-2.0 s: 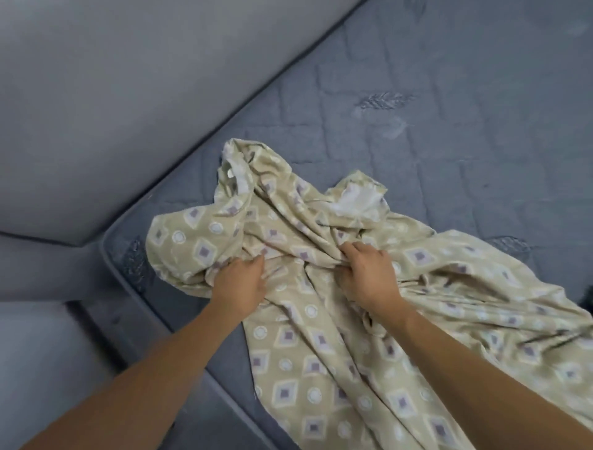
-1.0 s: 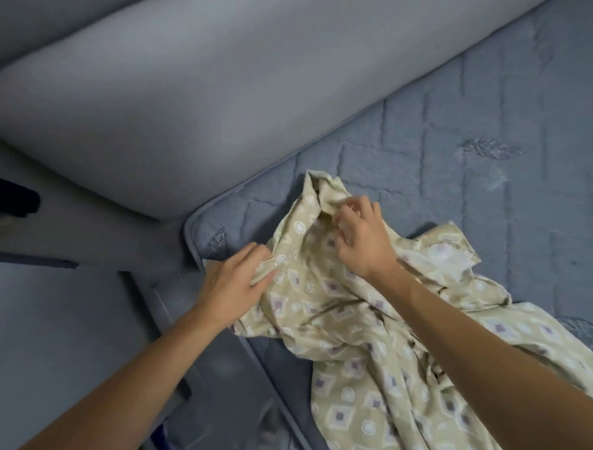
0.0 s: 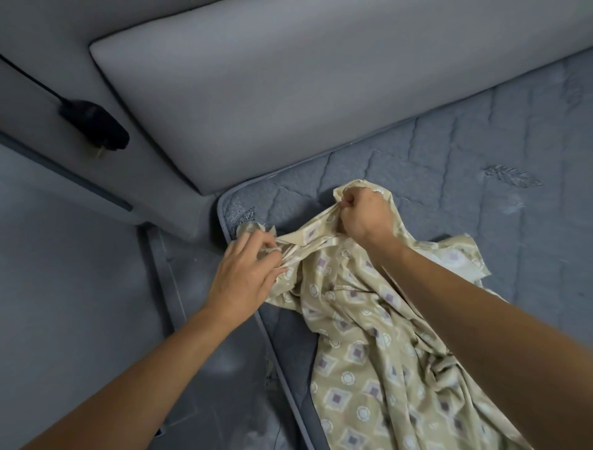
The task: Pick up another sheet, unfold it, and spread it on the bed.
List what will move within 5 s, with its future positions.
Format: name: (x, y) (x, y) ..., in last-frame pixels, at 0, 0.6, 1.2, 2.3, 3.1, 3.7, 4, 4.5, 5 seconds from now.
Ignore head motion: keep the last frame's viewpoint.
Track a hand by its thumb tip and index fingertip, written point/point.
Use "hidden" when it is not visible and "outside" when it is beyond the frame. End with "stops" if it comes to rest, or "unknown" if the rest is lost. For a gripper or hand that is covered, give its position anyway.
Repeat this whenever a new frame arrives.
beige diamond-patterned bed sheet: (403, 348) (402, 348) (416, 344) (437, 387) (406, 343) (424, 347) (430, 341) (433, 357) (432, 372)
left hand: (280, 265)/(270, 266) (235, 262)/(236, 255) (277, 239)/(275, 249) (316, 248)/(294, 247) (317, 219)/(320, 205) (317, 215)/(312, 218) (292, 208)/(289, 216) (387, 262)/(378, 225) (313, 261)/(312, 260)
right hand: (350, 203)/(344, 207) (352, 202)/(354, 194) (380, 251)/(378, 255) (367, 286)/(369, 275) (352, 240)/(341, 235) (395, 203)/(395, 217) (479, 186)/(473, 200) (445, 256)/(459, 254) (407, 279)/(412, 289)

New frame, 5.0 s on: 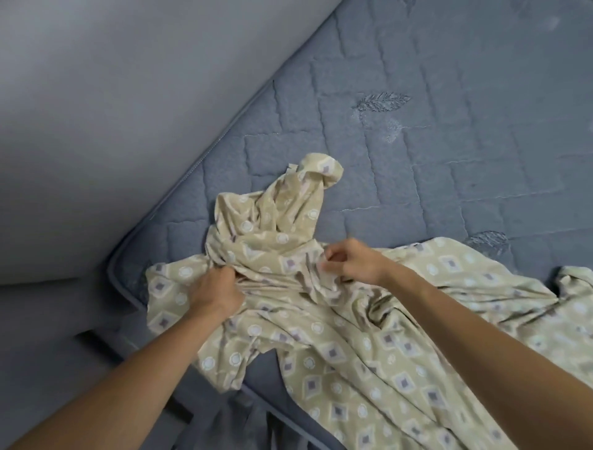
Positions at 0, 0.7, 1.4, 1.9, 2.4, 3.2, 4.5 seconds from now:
beige diamond-patterned bed sheet: (371, 334) (368, 323) (392, 305) (410, 295) (434, 300) (417, 332) (411, 263)
left hand: (231, 287)/(231, 285) (279, 258)/(273, 260) (290, 245)/(267, 233) (311, 241)/(309, 247) (316, 338)/(332, 302) (244, 360)/(269, 359) (372, 220)/(380, 187)
right hand: (320, 261)/(328, 267) (303, 223)/(306, 216) (359, 145)/(359, 159) (434, 97)/(439, 109) (396, 279)/(405, 278) (334, 417)/(337, 413) (405, 247)/(434, 220)

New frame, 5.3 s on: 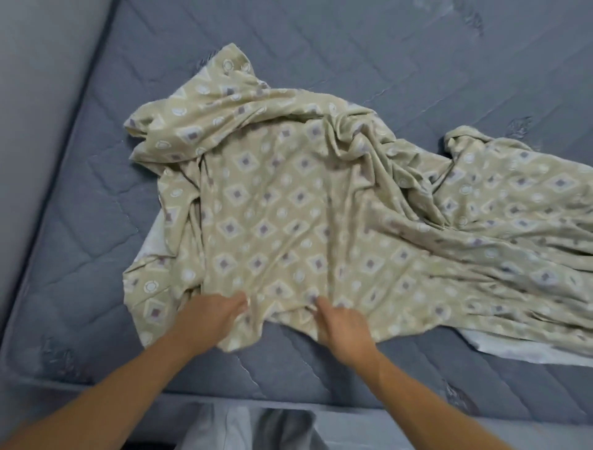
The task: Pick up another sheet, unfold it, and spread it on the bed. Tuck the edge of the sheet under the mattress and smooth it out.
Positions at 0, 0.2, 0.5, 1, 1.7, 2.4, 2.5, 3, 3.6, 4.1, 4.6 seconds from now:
beige diamond-patterned bed sheet: (352, 227) (349, 245) (353, 238) (313, 211) (314, 184) (317, 175) (314, 176) (343, 185) (349, 194) (344, 158) (315, 162)
left hand: (240, 308)/(234, 309) (231, 352)/(215, 360) (264, 245)/(260, 232) (275, 121)/(265, 83) (275, 121)/(265, 84) (273, 122)/(261, 86) (273, 119)/(261, 85) (275, 137)/(252, 135) (273, 160)/(263, 149) (279, 44)/(276, 43) (252, 45)/(255, 45)
right hand: (315, 314)/(314, 297) (309, 362)/(315, 356) (307, 245)/(314, 228) (302, 121)/(320, 91) (307, 119)/(322, 96) (307, 118)/(317, 99) (307, 116)/(316, 104) (293, 148)/(325, 150) (299, 174)/(302, 154) (307, 71)/(312, 71) (313, 95)/(316, 92)

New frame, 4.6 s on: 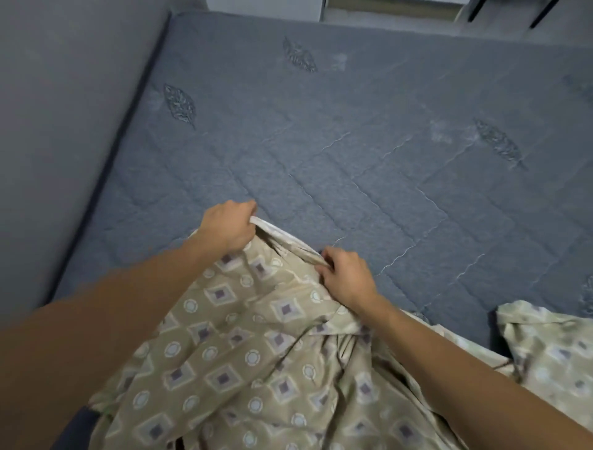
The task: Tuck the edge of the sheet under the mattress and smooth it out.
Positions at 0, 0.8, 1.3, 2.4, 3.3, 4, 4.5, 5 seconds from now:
beige diamond-patterned bed sheet: (324, 371) (310, 252) (311, 189) (304, 149) (298, 123) (307, 112) (311, 103) (322, 85)
left hand: (243, 223)/(248, 220) (238, 150)/(238, 148) (255, 98)/(257, 96) (265, 91)/(263, 89) (276, 53)/(264, 44) (272, 41)/(265, 44) (273, 18)/(268, 24) (274, 19)/(268, 25)
right hand: (318, 266)/(322, 262) (375, 189)/(373, 185) (365, 125)/(363, 124) (357, 84)/(356, 80) (355, 82)/(355, 77) (360, 67)/(359, 61) (360, 28)/(360, 28) (352, 28)/(359, 29)

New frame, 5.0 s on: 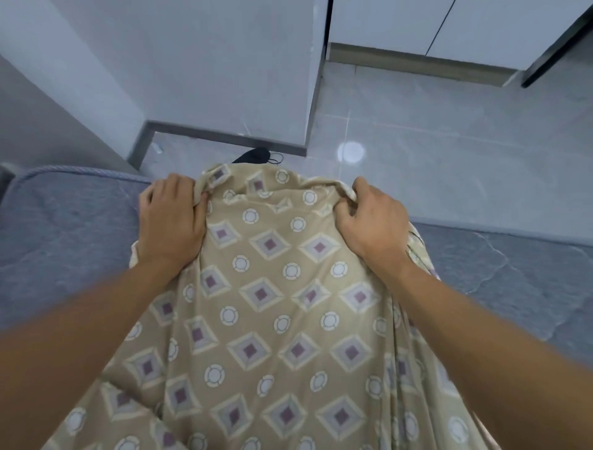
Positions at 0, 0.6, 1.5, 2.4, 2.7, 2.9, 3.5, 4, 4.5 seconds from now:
beige diamond-patterned bed sheet: (283, 334) (272, 340) (242, 347) (242, 320) (224, 319) (232, 320) (216, 318) (217, 317) (209, 317)
left hand: (199, 192)/(189, 200) (202, 197)/(192, 199) (158, 230)/(158, 220) (147, 182)/(132, 173) (101, 145)/(94, 121) (107, 162)/(104, 114) (95, 206)/(52, 181) (68, 180)/(53, 184) (127, 221)/(119, 179)
right hand: (349, 202)/(361, 206) (340, 199)/(352, 183) (263, 245)/(272, 205) stops

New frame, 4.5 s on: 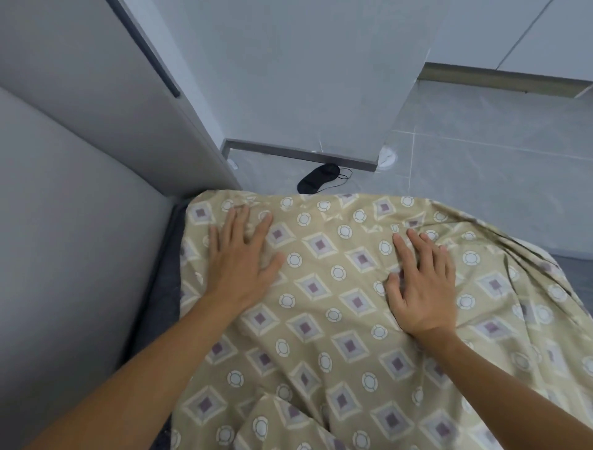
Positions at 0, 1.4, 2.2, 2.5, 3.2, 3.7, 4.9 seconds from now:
beige diamond-patterned bed sheet: (361, 339) (334, 326) (321, 318) (311, 319) (350, 350) (352, 357) (431, 399)
left hand: (282, 250)/(269, 212) (258, 281)/(241, 243) (254, 245)/(242, 208) (251, 242)/(235, 206) (293, 258)/(294, 222) (351, 308)/(344, 261) (450, 350)/(449, 300)
right hand: (397, 272)/(403, 235) (282, 201)/(292, 211) (283, 175)/(290, 184) (267, 169)/(275, 175) (375, 258)/(375, 227) (380, 256)/(378, 228) (500, 362)/(513, 324)

